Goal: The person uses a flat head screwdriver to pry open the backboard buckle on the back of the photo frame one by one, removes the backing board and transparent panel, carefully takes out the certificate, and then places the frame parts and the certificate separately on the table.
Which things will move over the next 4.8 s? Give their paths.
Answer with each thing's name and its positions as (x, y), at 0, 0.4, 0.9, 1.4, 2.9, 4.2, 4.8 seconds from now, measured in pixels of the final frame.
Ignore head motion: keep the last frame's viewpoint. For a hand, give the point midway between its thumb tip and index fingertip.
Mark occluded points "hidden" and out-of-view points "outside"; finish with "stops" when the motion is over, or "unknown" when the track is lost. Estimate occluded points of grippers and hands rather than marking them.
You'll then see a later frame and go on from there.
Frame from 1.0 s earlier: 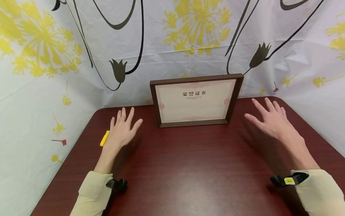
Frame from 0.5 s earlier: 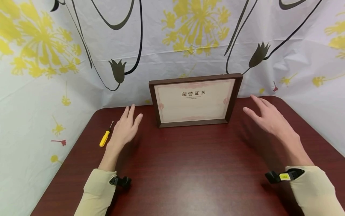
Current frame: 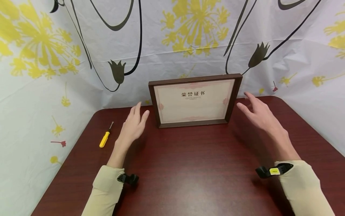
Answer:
brown wooden photo frame: (194, 102) (194, 102) (195, 103) (196, 105) (194, 114) (193, 125) (192, 129)
left hand: (147, 106) (153, 102) (155, 100) (154, 103) (151, 117) (156, 126) (157, 132)
right hand: (245, 98) (240, 96) (238, 98) (242, 100) (240, 118) (230, 119) (229, 125)

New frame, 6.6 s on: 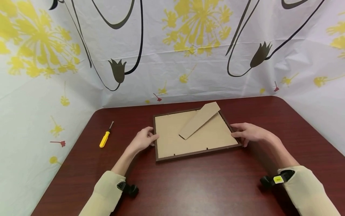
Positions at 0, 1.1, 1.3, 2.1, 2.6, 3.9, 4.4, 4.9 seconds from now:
brown wooden photo frame: (194, 132) (192, 131) (192, 132) (192, 139) (192, 139) (193, 141) (192, 136) (192, 136)
left hand: (159, 132) (155, 123) (155, 125) (160, 135) (163, 134) (171, 131) (168, 132) (167, 133)
right hand: (234, 130) (237, 131) (237, 130) (237, 124) (232, 132) (225, 135) (219, 125) (218, 126)

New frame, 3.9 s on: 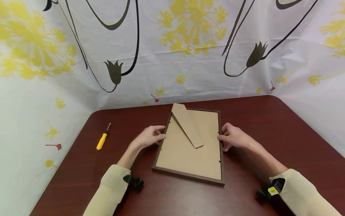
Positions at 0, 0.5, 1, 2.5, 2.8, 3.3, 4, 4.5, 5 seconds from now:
yellow-handled flat head screwdriver: (103, 137) (103, 137) (103, 137) (103, 137) (104, 138) (105, 134) (108, 120) (115, 120) (137, 120)
left hand: (168, 132) (166, 133) (165, 133) (105, 132) (106, 136) (107, 137) (115, 119) (122, 118) (144, 119)
right hand: (222, 135) (216, 125) (215, 126) (215, 126) (215, 126) (215, 126) (215, 126) (214, 128) (213, 130)

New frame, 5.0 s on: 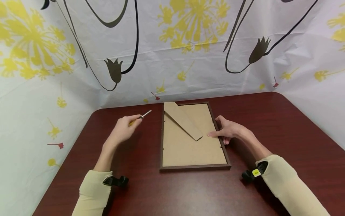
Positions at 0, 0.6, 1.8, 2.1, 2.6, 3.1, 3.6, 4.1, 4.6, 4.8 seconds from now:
yellow-handled flat head screwdriver: (137, 119) (164, 123) (192, 121) (196, 122) (200, 120) (201, 120) (202, 118) (206, 113) stops
left hand: (145, 118) (172, 125) (197, 126) (201, 125) (206, 124) (206, 124) (207, 121) (208, 118) (217, 112) (223, 111)

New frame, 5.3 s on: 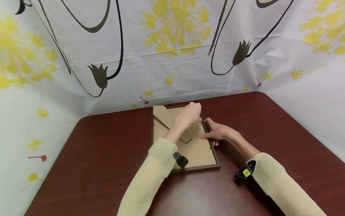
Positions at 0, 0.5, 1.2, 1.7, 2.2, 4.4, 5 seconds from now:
yellow-handled flat head screwdriver: (198, 116) (188, 118) (184, 134) (188, 142) (193, 145) hidden (196, 145)
left hand: (200, 117) (192, 121) (188, 137) (193, 144) (198, 147) (210, 141) (200, 147)

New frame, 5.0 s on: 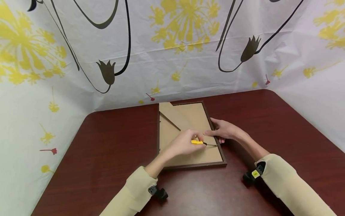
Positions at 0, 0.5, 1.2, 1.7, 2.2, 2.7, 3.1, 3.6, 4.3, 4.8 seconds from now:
brown wooden photo frame: (187, 133) (187, 133) (187, 134) (187, 134) (187, 138) stops
yellow-handled flat head screwdriver: (203, 143) (189, 138) (170, 131) (171, 134) (178, 147) (164, 123) (163, 125) (167, 139) (164, 130) (160, 133)
left hand: (207, 145) (192, 139) (174, 133) (175, 137) (181, 148) (169, 125) (167, 127) (170, 141) (167, 132) (162, 135)
right hand: (211, 125) (212, 127) (214, 131) (215, 129) (215, 126) (223, 133) (225, 137) (227, 126) (232, 138) (228, 133)

